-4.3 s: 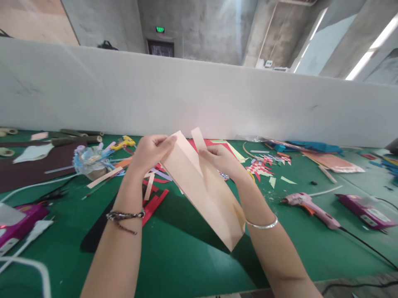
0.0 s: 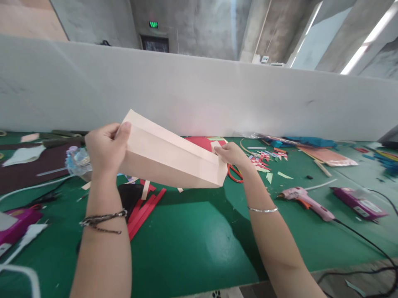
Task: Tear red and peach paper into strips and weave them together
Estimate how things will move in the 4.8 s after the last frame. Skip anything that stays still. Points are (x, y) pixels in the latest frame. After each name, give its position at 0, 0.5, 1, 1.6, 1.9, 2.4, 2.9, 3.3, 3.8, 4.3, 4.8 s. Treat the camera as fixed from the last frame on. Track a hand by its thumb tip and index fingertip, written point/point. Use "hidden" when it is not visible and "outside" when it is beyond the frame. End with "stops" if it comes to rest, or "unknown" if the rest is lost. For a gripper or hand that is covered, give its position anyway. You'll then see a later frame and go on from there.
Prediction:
peach paper sheet: (169, 156) (170, 154) (168, 153) (167, 152) (165, 152) (158, 140) (178, 124) (191, 139) (189, 158) (194, 158) (194, 158)
peach paper strip: (221, 162) (218, 153) (220, 152) (224, 147) (230, 149) (227, 133) (242, 122) (226, 149) (205, 132) (205, 201) (201, 226)
left hand: (128, 127)/(124, 144) (125, 126)/(117, 145) (123, 124)/(115, 145) (121, 125)/(113, 146) (118, 125)/(113, 146) (93, 118)/(98, 145) (130, 124)/(126, 121) (164, 151)/(169, 154) (185, 166)/(182, 132) (193, 207)/(201, 194) (186, 223)/(188, 227)
right hand: (215, 148)/(227, 154) (216, 148)/(228, 156) (218, 147)/(226, 159) (226, 145)/(231, 156) (233, 142)/(235, 154) (227, 139)/(221, 145) (236, 132)/(229, 133) (226, 156)/(225, 161) (210, 149)/(204, 149) (218, 193)/(217, 200) (233, 221)/(222, 218)

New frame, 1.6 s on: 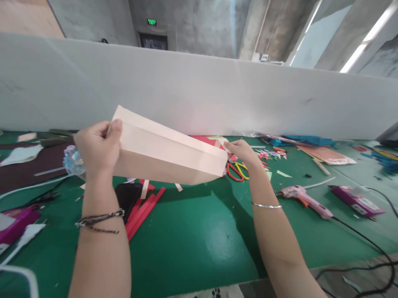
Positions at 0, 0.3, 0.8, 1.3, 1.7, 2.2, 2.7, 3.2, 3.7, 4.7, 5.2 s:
peach paper sheet: (166, 151) (164, 151) (156, 139) (177, 123) (190, 138) (188, 157) (194, 157) stops
peach paper strip: (223, 146) (228, 147) (226, 132) (241, 120) (225, 148) (203, 131) (204, 200) (201, 225) (198, 231) (202, 228) (204, 228)
left hand: (119, 124)/(110, 145) (115, 124)/(111, 145) (89, 117)/(95, 144) (127, 123)/(123, 120) (162, 151)/(167, 153) (184, 165)/(181, 131) (192, 206)/(200, 193) (185, 222)/(187, 226) (180, 235)/(182, 237) (173, 237)/(168, 246) (170, 234)/(163, 244)
right hand: (225, 144)/(230, 155) (232, 140)/(234, 152) (226, 138)/(220, 144) (234, 131)/(228, 132) (225, 155)/(224, 160) (209, 148)/(203, 148) (217, 192)/(216, 199) (232, 219)/(221, 217) (209, 228)/(210, 233) (190, 233)/(193, 238) (191, 231)/(194, 234)

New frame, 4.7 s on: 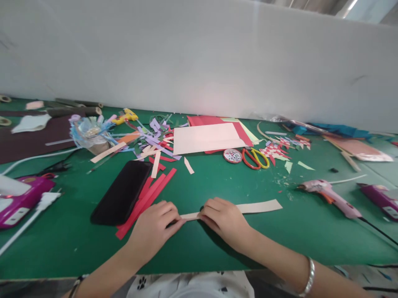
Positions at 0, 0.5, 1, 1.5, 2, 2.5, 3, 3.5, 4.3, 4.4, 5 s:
peach paper strip: (215, 213) (216, 213) (215, 213) (217, 213) (221, 213) (223, 213) (223, 212) (218, 212) stops
left hand: (184, 218)/(179, 226) (181, 215)/(174, 223) (182, 216)/(173, 224) (180, 214)/(177, 220) (198, 252)/(202, 228) (207, 275)/(202, 221) (188, 273)/(184, 223) (197, 246)/(197, 217) (209, 214)/(206, 220) (208, 214)/(205, 220) (205, 214)/(204, 218)
right hand: (201, 216)/(203, 221) (202, 214)/(205, 217) (202, 212)/(206, 216) (202, 212)/(207, 216) (202, 211)/(207, 216) (201, 212)/(206, 215) (203, 213)/(210, 216) (218, 214)/(221, 216) (227, 211)/(232, 214) (227, 211)/(232, 213) (226, 209)/(234, 211)

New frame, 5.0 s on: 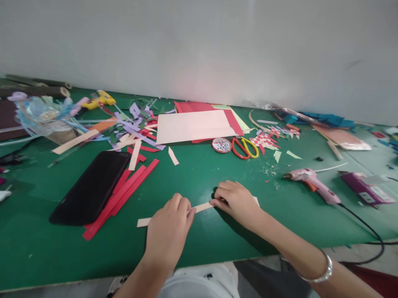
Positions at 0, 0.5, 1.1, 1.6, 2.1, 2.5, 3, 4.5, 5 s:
peach paper strip: (200, 208) (196, 204) (194, 206) (192, 206) (192, 206) (192, 206) (192, 206) (199, 204) (198, 204)
left hand: (188, 208)/(186, 213) (221, 243)/(217, 211) (229, 255)/(217, 208) (239, 250)/(219, 205) (238, 250)/(220, 204) (239, 251)/(219, 204) (238, 248)/(220, 204) (183, 252)/(182, 213) (186, 252)/(183, 209)
right hand: (211, 202)/(219, 203) (208, 201)/(216, 203) (229, 198)/(230, 204) (235, 195)/(239, 201) (234, 195)/(241, 201) (240, 193)/(245, 199) (248, 193)/(251, 198) (192, 247)/(188, 206) (226, 229)/(222, 195)

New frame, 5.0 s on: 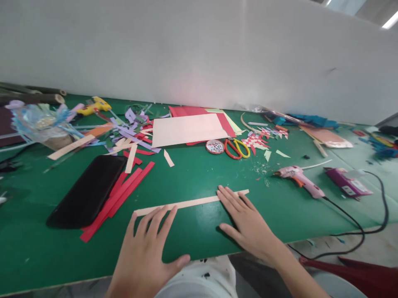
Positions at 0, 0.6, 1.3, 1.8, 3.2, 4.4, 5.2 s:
peach paper strip: (193, 203) (194, 202) (194, 203) (206, 195) (162, 209) (175, 202) (193, 216)
left hand: (182, 250)/(178, 208) (172, 250)/(170, 211) (152, 252)/(147, 217) (177, 207)/(175, 210) (138, 216)/(126, 236) (134, 198)/(130, 208) (195, 218)/(180, 228)
right hand: (219, 225)/(216, 193) (242, 219)/(239, 192) (182, 210)/(181, 205) (185, 198)/(185, 200) (263, 184)/(256, 185) (216, 206)/(221, 218) (203, 215)/(205, 220)

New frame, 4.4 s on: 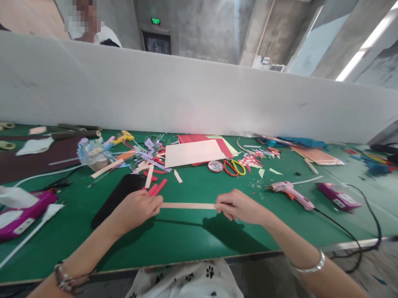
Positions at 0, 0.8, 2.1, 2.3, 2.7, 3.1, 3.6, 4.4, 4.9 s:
peach paper strip: (187, 205) (200, 215) (207, 211) (205, 211) (199, 201) (192, 195) (205, 204) (188, 202) (189, 204)
left hand: (158, 202)/(154, 210) (201, 214)/(191, 226) (205, 216)/(205, 213) (204, 210)/(197, 217) (172, 197)/(169, 204) (153, 187)/(149, 192) (200, 210)/(195, 215) (178, 202)/(172, 218) (189, 204)/(181, 219)
right hand: (216, 207)/(220, 217) (207, 214)/(209, 218) (208, 213)/(214, 218) (205, 213)/(210, 222) (221, 202)/(227, 215) (228, 199)/(235, 212) (216, 198)/(216, 207) (232, 194)/(233, 201) (198, 204)/(198, 203)

